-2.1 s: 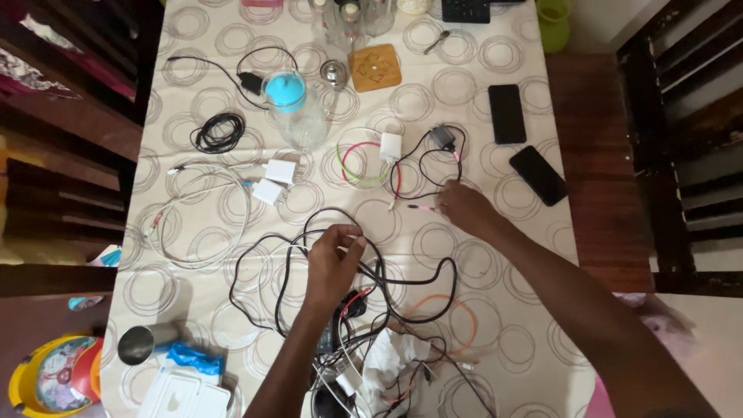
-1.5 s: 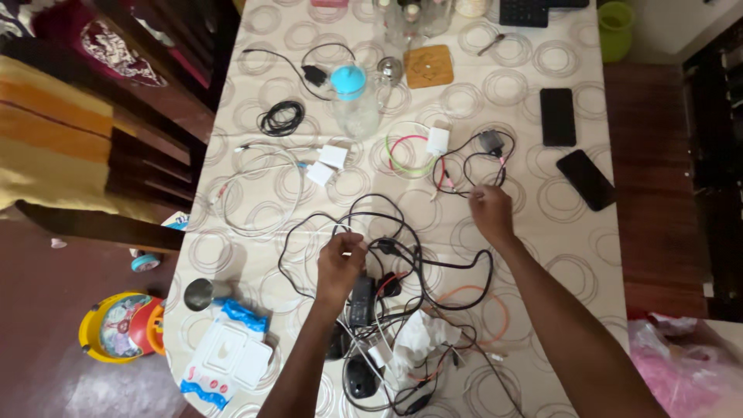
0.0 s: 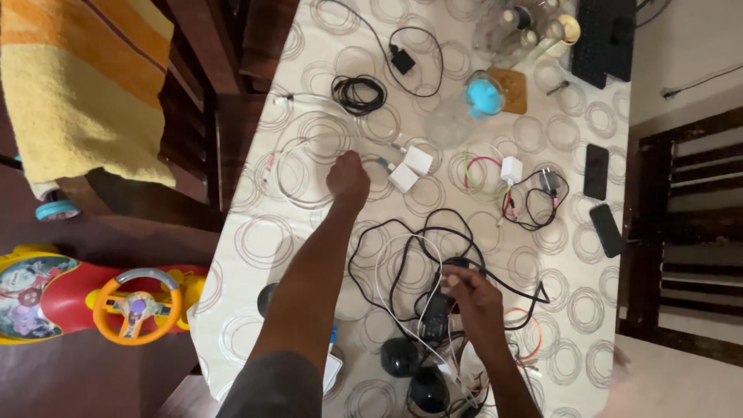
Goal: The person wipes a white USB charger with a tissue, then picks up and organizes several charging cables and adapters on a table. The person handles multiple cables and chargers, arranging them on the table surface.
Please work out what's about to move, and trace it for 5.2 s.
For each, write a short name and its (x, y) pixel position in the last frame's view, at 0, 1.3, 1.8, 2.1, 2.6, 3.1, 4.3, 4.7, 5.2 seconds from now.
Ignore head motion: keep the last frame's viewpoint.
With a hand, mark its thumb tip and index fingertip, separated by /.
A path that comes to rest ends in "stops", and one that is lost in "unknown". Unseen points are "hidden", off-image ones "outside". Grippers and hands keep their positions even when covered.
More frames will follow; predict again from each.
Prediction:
white charger with blue-taped cable: (403, 178) (378, 180) (403, 191) (401, 198) (393, 196) (367, 192) (396, 193) (396, 194) (412, 176)
left hand: (358, 167)/(355, 164) (299, 194)/(291, 186) (347, 225)/(348, 221) (345, 201)/(346, 197) (351, 168)/(349, 159) (328, 162)/(324, 148) (342, 191)/(340, 186) (335, 159)/(336, 156) (326, 131)/(328, 128)
right hand: (453, 279)/(446, 272) (384, 195)/(392, 167) (403, 201)/(409, 177) (396, 208)/(405, 183) (388, 206)/(391, 180) (374, 197)/(368, 193) (388, 207)/(401, 187) (391, 208)/(405, 185) (399, 186)/(417, 174)

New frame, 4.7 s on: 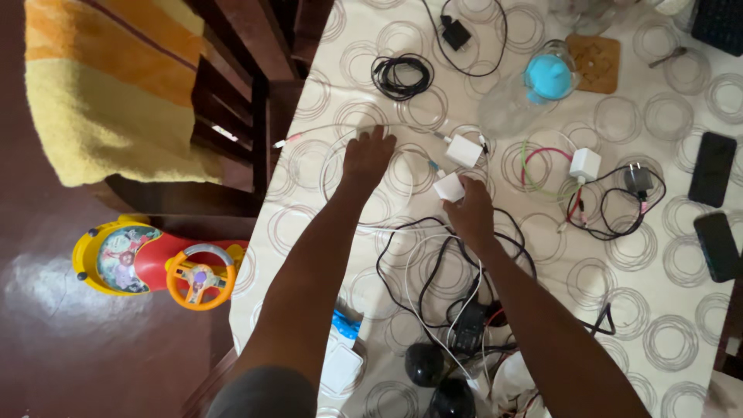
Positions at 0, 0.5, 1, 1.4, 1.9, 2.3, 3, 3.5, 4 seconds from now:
white charger with blue-taped cable: (449, 188) (466, 169) (479, 148) (522, 163) (592, 223) (466, 281) (333, 355) outside outside
left hand: (383, 150)/(384, 146) (372, 122)/(374, 119) (375, 124)/(376, 109) (372, 149)/(375, 158) (411, 282)/(410, 300) (389, 340)/(404, 350) (211, 384)/(236, 367) outside/(155, 403) outside
right hand: (444, 201)/(460, 176) (453, 179)/(475, 164) (462, 166)/(489, 142) (502, 181)/(534, 148) (547, 193)/(570, 168) (470, 224)/(433, 222) (359, 340)/(325, 325) outside/(213, 405) outside

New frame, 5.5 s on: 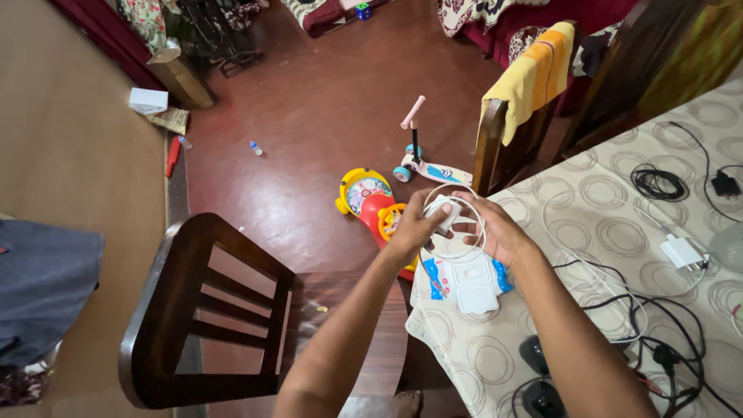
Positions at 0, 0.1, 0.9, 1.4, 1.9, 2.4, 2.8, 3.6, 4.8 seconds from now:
white charger with blue-taped cable: (442, 212) (446, 218) (474, 207) (473, 208) (490, 213) (550, 243) (601, 279) (622, 249) (578, 272)
white charger with white cable: (680, 252) (680, 252) (680, 252) (680, 252) (680, 252) (680, 252) (680, 252) (680, 252) (653, 281)
left hand: (447, 207)/(437, 192) (453, 214)/(450, 206) (449, 206)/(448, 202) (447, 203)/(445, 200) (454, 201)/(462, 213) (521, 213)/(524, 219) (594, 240)/(592, 245) (613, 242)/(624, 236) (569, 244)/(592, 243)
right hand: (472, 195)/(455, 199) (470, 199)/(453, 203) (492, 215)/(486, 194) (494, 200)/(489, 199) (514, 207)/(508, 204) (565, 232)/(564, 227) (622, 255)/(605, 247) (619, 244)/(630, 234) (635, 292)/(659, 279)

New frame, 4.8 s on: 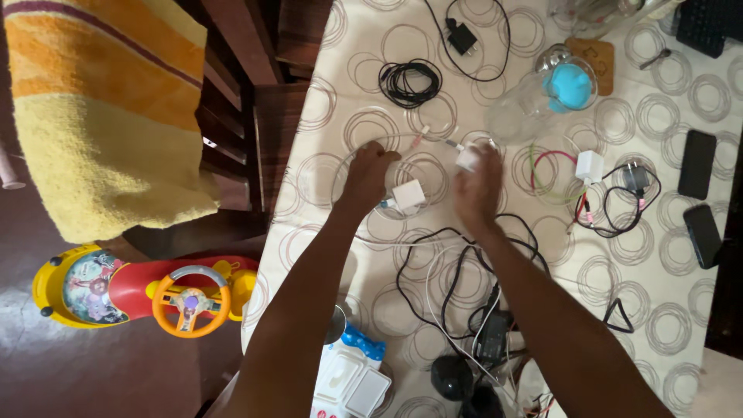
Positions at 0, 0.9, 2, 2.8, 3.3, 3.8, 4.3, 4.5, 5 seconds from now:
white charger with white cable: (468, 158) (472, 163) (472, 163) (470, 157) (460, 158) (451, 154) (467, 156) (465, 157) (459, 150)
left hand: (379, 175)/(396, 157) (409, 255)/(409, 245) (402, 213)/(399, 209) (434, 66)/(435, 64) (427, 94)/(429, 104) (417, 192)/(408, 189) (454, 213)/(443, 199) (452, 202)/(443, 193) (441, 208)/(443, 206)
right hand: (460, 176)/(471, 153) (552, 214)/(551, 212) (555, 317)/(548, 309) (501, 131)/(501, 129) (488, 171)/(489, 171) (487, 186)/(490, 179) (516, 160)/(522, 156) (506, 147)/(506, 144) (500, 161)/(496, 153)

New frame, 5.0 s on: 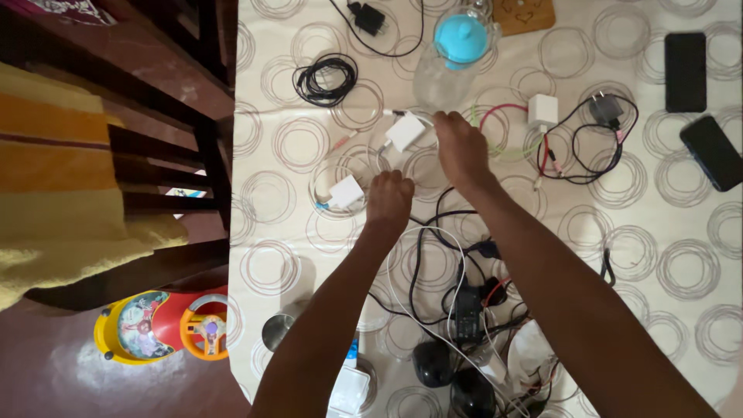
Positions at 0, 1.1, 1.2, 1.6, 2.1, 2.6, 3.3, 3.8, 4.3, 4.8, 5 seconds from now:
white tissue: (531, 348) (531, 348) (531, 348) (531, 348) (531, 348) (531, 348) (526, 309) outside outside outside outside
left hand: (404, 193)/(405, 191) (388, 185)/(386, 161) (386, 185)/(385, 157) (387, 181)/(386, 151) (392, 210)/(378, 176) (455, 314)/(446, 318) (485, 416)/(481, 407) outside/(508, 410) outside/(517, 407) outside/(514, 393) outside/(551, 405)
right hand: (443, 132)/(437, 125) (434, 134)/(435, 131) (434, 137)/(433, 135) (428, 140)/(428, 137) (459, 165)/(458, 155) (588, 260)/(590, 256) (499, 324)/(498, 325) outside outside outside outside

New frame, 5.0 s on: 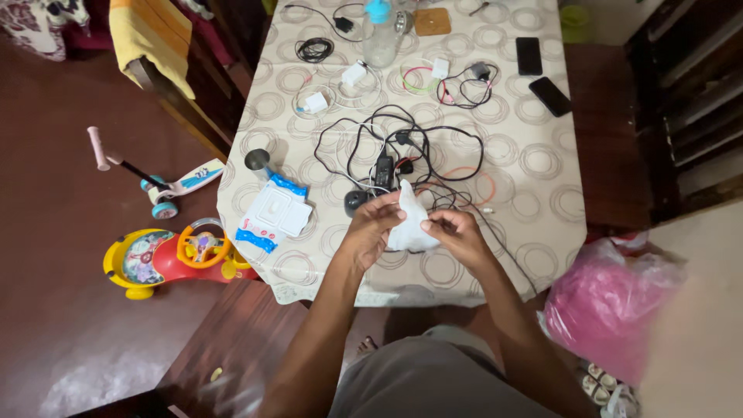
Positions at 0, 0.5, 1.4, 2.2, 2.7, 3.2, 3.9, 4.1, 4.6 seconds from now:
white tissue: (410, 223) (434, 200) (455, 165) (419, 148) (381, 147) (363, 161) (449, 187) (516, 201) (612, 225)
left hand: (402, 215)/(403, 195) (417, 199)/(412, 186) (436, 166)/(431, 154) (401, 154)/(399, 135) (359, 140)/(383, 130) (342, 147)/(359, 134) (455, 205)/(465, 187) (498, 216)/(509, 204) (496, 194)/(497, 184)
right hand: (424, 227)/(424, 225) (446, 189)/(444, 194) (479, 154)/(469, 156) (446, 134)/(448, 109) (434, 151)/(433, 133) (398, 167)/(402, 157) (458, 200)/(458, 188) (521, 210)/(524, 203) (607, 224)/(616, 210)

